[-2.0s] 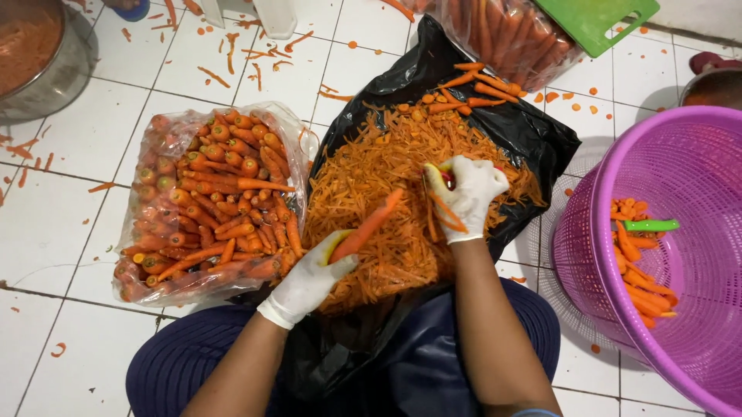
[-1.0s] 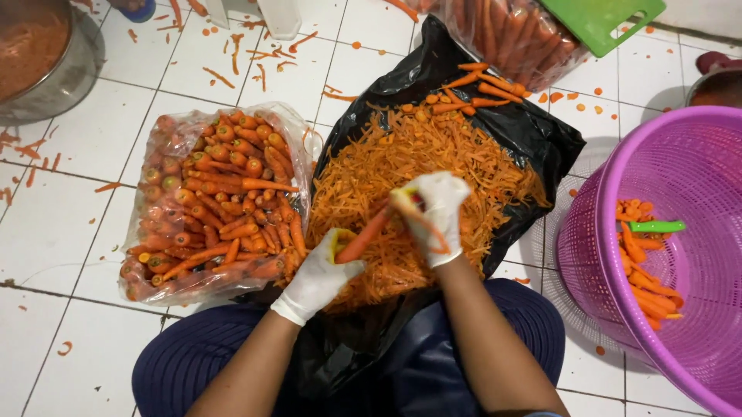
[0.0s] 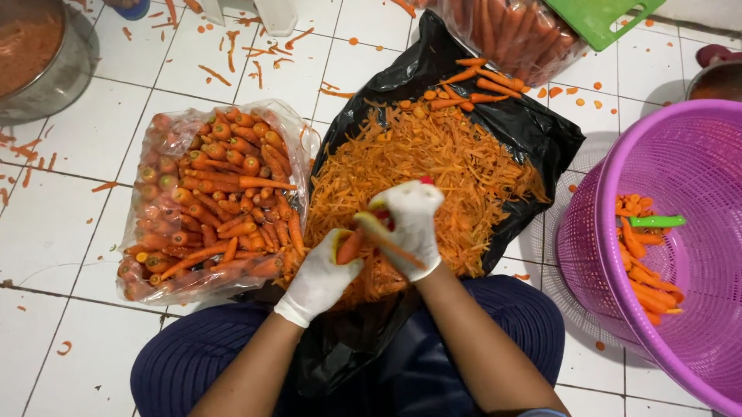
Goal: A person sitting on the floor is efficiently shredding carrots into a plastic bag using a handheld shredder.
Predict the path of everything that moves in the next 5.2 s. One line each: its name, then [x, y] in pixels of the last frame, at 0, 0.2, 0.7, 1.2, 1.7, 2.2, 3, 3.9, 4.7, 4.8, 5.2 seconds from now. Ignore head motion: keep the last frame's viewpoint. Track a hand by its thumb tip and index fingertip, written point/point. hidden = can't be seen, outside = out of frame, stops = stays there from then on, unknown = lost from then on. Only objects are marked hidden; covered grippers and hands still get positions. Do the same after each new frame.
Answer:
orange carrot: [351, 244] [351, 250] [369, 232] [372, 232] [348, 257] [364, 239] [348, 251] [355, 241] [316, 219] [321, 221] [358, 214]
red vegetable peeler: [395, 206] [386, 212] [435, 193] [456, 172] [384, 218] [420, 204] [388, 216] [410, 201] [382, 248] [385, 247] [417, 229]
left hand: [363, 264]/[358, 246] [363, 265]/[359, 249] [367, 266]/[363, 243] [361, 267]/[358, 244] [365, 263]/[357, 252] [365, 270]/[363, 236] [366, 267]/[360, 236] [361, 256]/[354, 235] [346, 228]/[334, 209] [348, 226]/[338, 210] [343, 237]/[341, 218]
right hand: [351, 214]/[370, 216] [344, 219]/[369, 219] [390, 191]/[409, 194] [412, 169]/[432, 177] [340, 229]/[362, 229] [373, 204]/[395, 213] [345, 225]/[366, 226] [361, 202]/[383, 210] [366, 227]/[356, 212] [367, 219]/[358, 212] [394, 197]/[390, 196]

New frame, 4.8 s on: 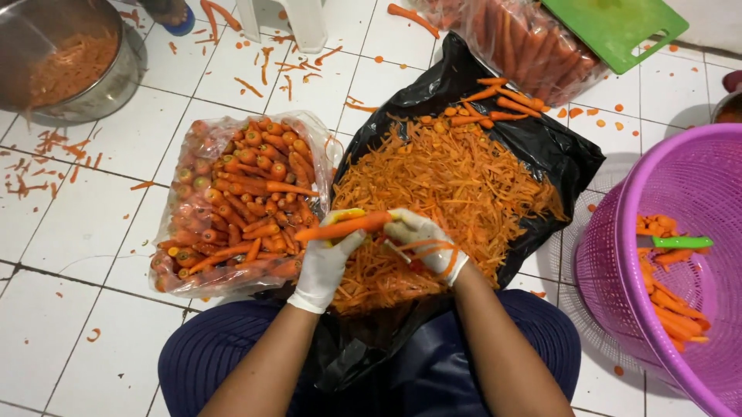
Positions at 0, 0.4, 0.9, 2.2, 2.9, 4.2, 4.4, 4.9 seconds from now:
orange carrot: [344, 227] [380, 222] [376, 236] [379, 241] [376, 235] [381, 238] [369, 253] [380, 233]
red vegetable peeler: [405, 255] [436, 239] [426, 209] [457, 192] [451, 194] [449, 205] [401, 221] [441, 216]
left hand: [370, 233]/[361, 217] [365, 243]/[363, 225] [375, 257]/[366, 243] [375, 260]/[369, 248] [375, 257]/[371, 244] [381, 263]/[375, 248] [378, 264]/[376, 250] [375, 254]/[377, 251]
right hand: [389, 227]/[380, 220] [415, 207]/[412, 206] [384, 217]/[401, 217] [413, 196]/[432, 198] [407, 197]/[427, 195] [407, 204]/[426, 212] [358, 228]/[380, 230] [430, 192]/[441, 201]

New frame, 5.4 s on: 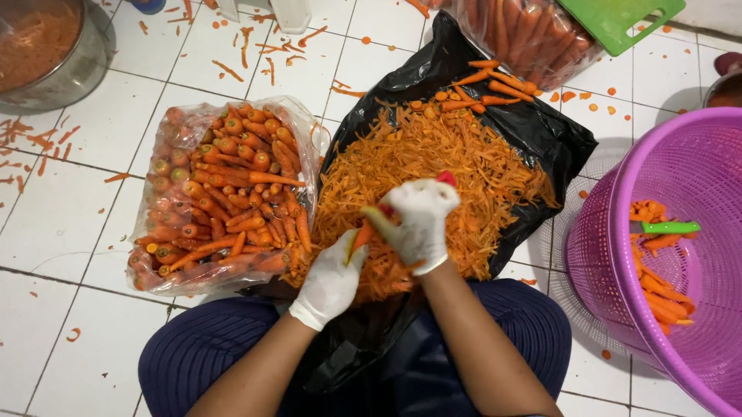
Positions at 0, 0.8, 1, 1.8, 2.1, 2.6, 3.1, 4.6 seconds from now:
red vegetable peeler: [408, 199] [444, 187] [432, 196] [410, 205] [444, 183] [446, 183] [419, 199] [416, 196]
left hand: [368, 249]/[365, 235] [363, 244]/[363, 244] [369, 246]/[369, 244] [366, 252]/[363, 238] [365, 253]/[356, 242] [362, 250]/[357, 238] [362, 245]/[350, 236] [361, 249]/[352, 232]
right hand: [363, 204]/[387, 208] [409, 181]/[426, 186] [402, 187]/[420, 190] [367, 217]/[385, 213] [405, 185]/[421, 185] [414, 184]/[422, 184] [375, 200]/[396, 200] [366, 199]/[392, 204]

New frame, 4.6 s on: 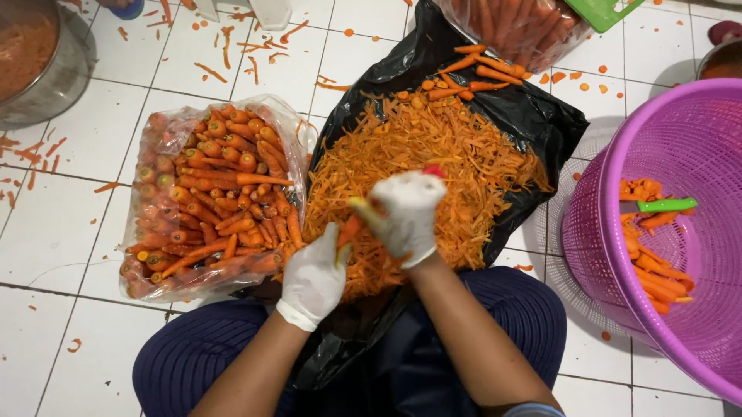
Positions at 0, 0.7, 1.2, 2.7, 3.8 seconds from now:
orange carrot: [348, 231] [355, 225] [349, 231] [344, 257] hidden
red vegetable peeler: [399, 192] [401, 207] [403, 203] [385, 251] [580, 190]
left hand: [348, 249]/[339, 232] [352, 249]/[351, 231] [357, 236]/[353, 235] [347, 239]/[349, 231] [336, 227]/[335, 213]
right hand: [349, 199]/[375, 202] [383, 179]/[391, 192] [364, 193]/[380, 207] [360, 230]/[358, 215] [636, 189]/[628, 181]

